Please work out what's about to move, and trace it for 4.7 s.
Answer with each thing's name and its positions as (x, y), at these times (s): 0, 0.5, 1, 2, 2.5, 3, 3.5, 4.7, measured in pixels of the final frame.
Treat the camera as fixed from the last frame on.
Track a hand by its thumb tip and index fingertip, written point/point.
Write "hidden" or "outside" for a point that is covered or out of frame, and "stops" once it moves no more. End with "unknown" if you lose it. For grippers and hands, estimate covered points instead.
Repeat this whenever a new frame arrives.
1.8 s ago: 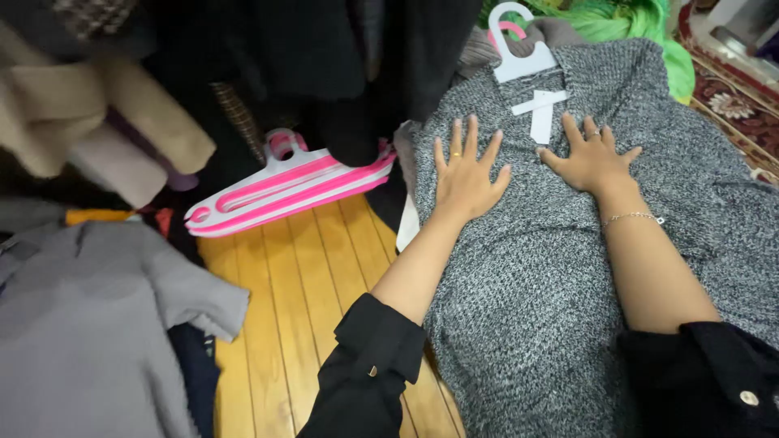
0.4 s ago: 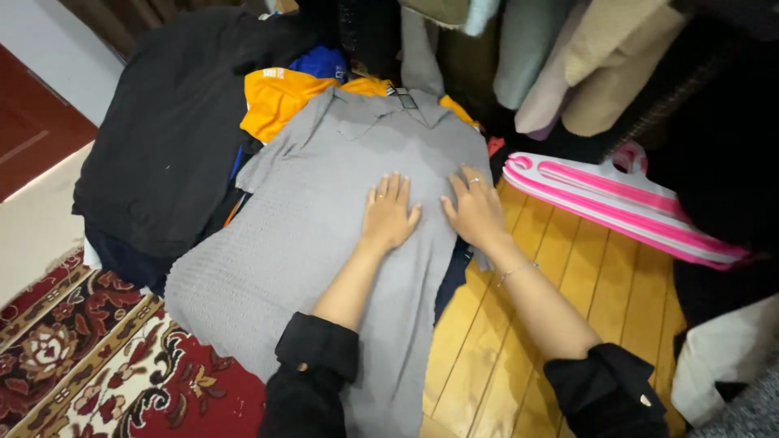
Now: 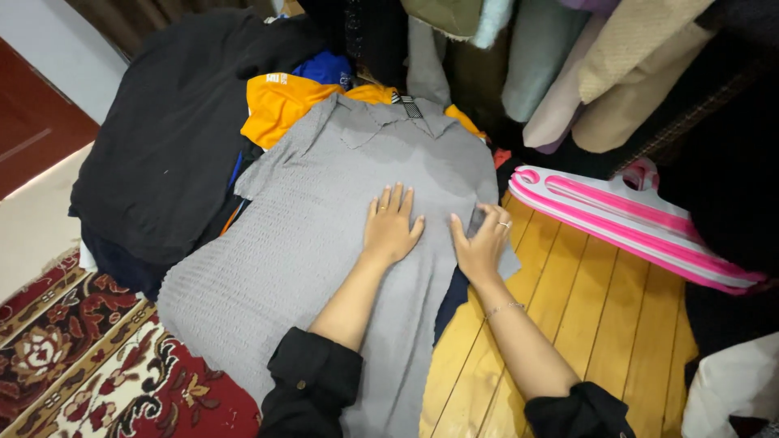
gray collared short-sleeve shirt: (335, 243) (335, 243) (343, 231) (360, 274) (406, 292) (501, 330) (559, 334) (579, 242)
left hand: (422, 219)/(410, 192) (422, 218)/(411, 190) (425, 211)/(419, 192) (406, 212)/(404, 201) (322, 199)/(313, 186) (408, 239)/(367, 225) (441, 190)/(445, 160) (374, 139)/(367, 143)
right hand: (452, 218)/(479, 207) (453, 224)/(466, 241) (432, 239)/(444, 239) (493, 251)/(492, 237) (608, 291)/(600, 277) (772, 297)/(765, 286) outside outside

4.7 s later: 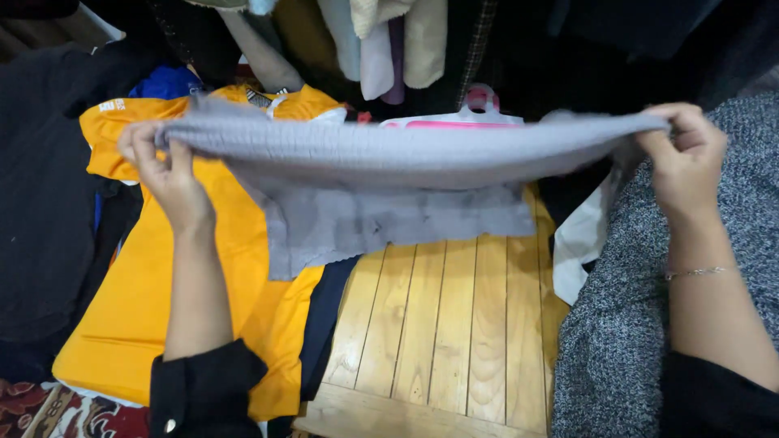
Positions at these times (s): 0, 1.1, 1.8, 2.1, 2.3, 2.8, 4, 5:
gray collared short-sleeve shirt: (408, 170) (419, 299) (414, 282) (413, 290) (414, 296) (412, 290) (411, 283) (408, 275)
white plastic hanger: (477, 118) (473, 132) (475, 131) (472, 131) (469, 132) (430, 122) (425, 174) (423, 180)
left hand: (178, 133)/(172, 138) (402, 198)/(403, 192) (381, 196)/(386, 180) (402, 203)/(386, 187) (391, 199)/(389, 199) (368, 186)/(373, 182) (385, 201)/(394, 151) (399, 210)/(411, 167)
right hand: (642, 126)/(643, 117) (517, 158)/(519, 141) (491, 164)/(508, 132) (491, 165)/(506, 128) (485, 165)/(501, 130) (491, 148)/(491, 125) (469, 211)/(458, 151) (433, 226)/(445, 170)

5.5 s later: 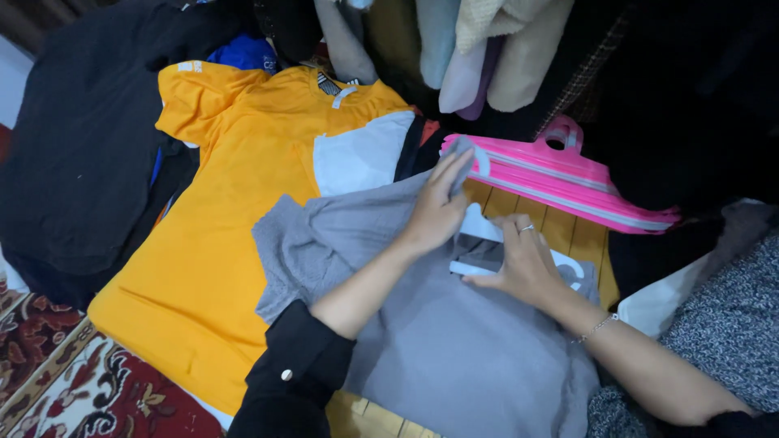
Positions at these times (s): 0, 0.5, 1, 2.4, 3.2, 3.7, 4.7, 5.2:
gray collared short-sleeve shirt: (450, 335) (443, 333) (439, 314) (443, 289) (445, 281) (440, 291) (440, 292) (452, 272)
white plastic hanger: (475, 234) (496, 231) (443, 186) (441, 168) (457, 185) (457, 194) (445, 190) (475, 174)
left hand: (457, 198)/(473, 148) (456, 203)/(475, 175) (397, 200)/(387, 182) (387, 189)/(375, 176) (395, 203)/(388, 188) (396, 201)/(387, 190) (397, 205)/(388, 193) (354, 169)/(357, 165)
right hand: (468, 284)/(493, 222) (480, 268)/(510, 215) (497, 226)/(508, 198) (542, 196)/(539, 186) (593, 180)/(591, 134) (506, 231)/(475, 194) (499, 214)/(493, 199) (550, 187)/(548, 170)

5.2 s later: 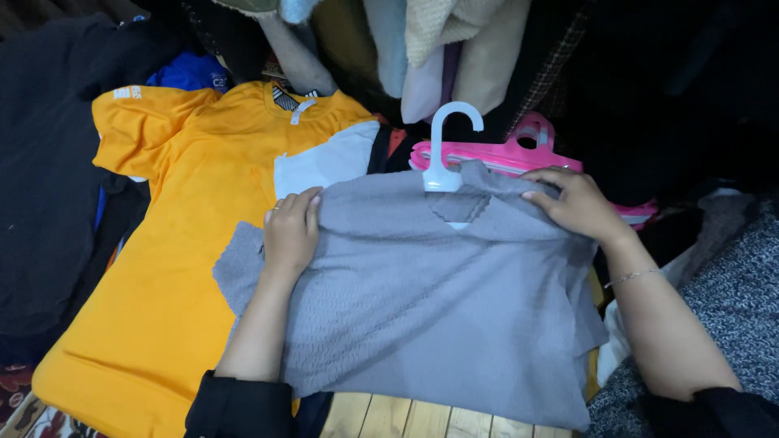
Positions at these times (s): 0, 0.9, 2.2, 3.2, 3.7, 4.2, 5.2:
white plastic hanger: (446, 192) (459, 193) (458, 204) (458, 204) (458, 204) (458, 204) (455, 214)
left hand: (316, 198)/(320, 193) (397, 297)/(394, 296) (396, 250)/(396, 248) (397, 251)/(400, 249) (405, 262)/(397, 260) (354, 214)/(357, 201) (375, 251)/(366, 197)
right hand: (526, 197)/(521, 179) (530, 197)/(524, 181) (520, 192)/(512, 187) (548, 184)/(555, 171) (484, 215)/(481, 199) (519, 221)/(518, 204) (528, 231)/(519, 217)

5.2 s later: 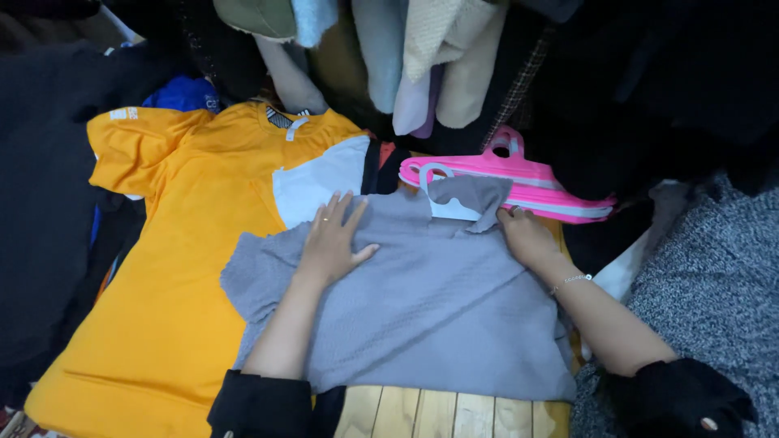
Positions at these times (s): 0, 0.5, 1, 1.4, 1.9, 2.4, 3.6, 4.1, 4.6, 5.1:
gray collared short-sleeve shirt: (420, 302) (429, 301) (426, 305) (438, 300) (439, 299) (438, 298) (477, 316) (711, 410) outside outside
white plastic hanger: (448, 213) (451, 208) (446, 211) (447, 203) (449, 202) (443, 198) (476, 210) (703, 251) outside outside
left hand: (377, 250)/(367, 201) (376, 254)/(368, 197) (379, 262)/(363, 208) (380, 261)/(363, 209) (385, 258)/(363, 210) (382, 256)/(358, 210) (402, 270)/(383, 220) (599, 307)/(587, 240) outside outside
right hand: (511, 228)/(502, 216) (516, 226)/(510, 209) (568, 280)/(568, 249) (556, 282)/(574, 241) (544, 306)/(545, 248) (544, 309)/(550, 246) (609, 345)/(607, 305) outside outside outside

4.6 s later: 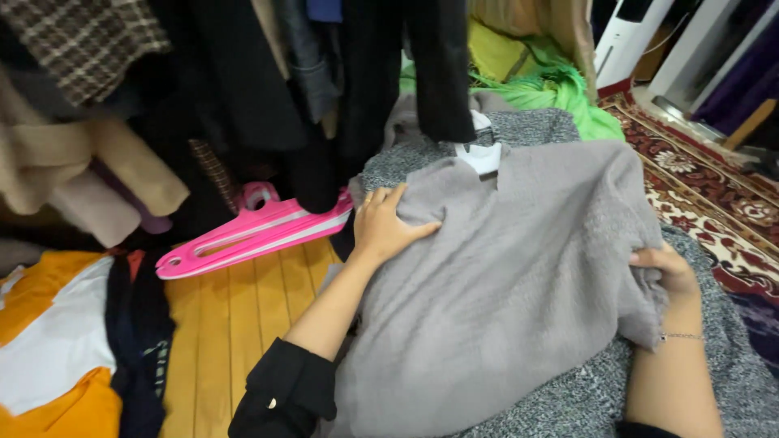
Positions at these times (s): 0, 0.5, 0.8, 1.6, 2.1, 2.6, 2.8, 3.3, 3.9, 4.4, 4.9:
gray collared short-sleeve shirt: (499, 286) (506, 228) (499, 235) (513, 243) (504, 259) (517, 245) (514, 241) (530, 285) (545, 328) (547, 337) (524, 329)
white plastic hanger: (483, 162) (470, 105) (464, 118) (465, 119) stops
left hand: (436, 226)/(406, 185) (444, 163)/(415, 140) (435, 177)/(398, 138) (436, 177)/(397, 137) (472, 207)/(464, 188) (483, 372)/(500, 348) (500, 361)/(508, 350) outside outside outside outside
right hand: (632, 260)/(622, 215) (679, 193)/(663, 196) (668, 206)/(627, 208) outside/(708, 229) (636, 233)/(645, 222) (708, 214)/(706, 221) (760, 266)/(746, 245) outside outside outside (734, 350)/(747, 326)

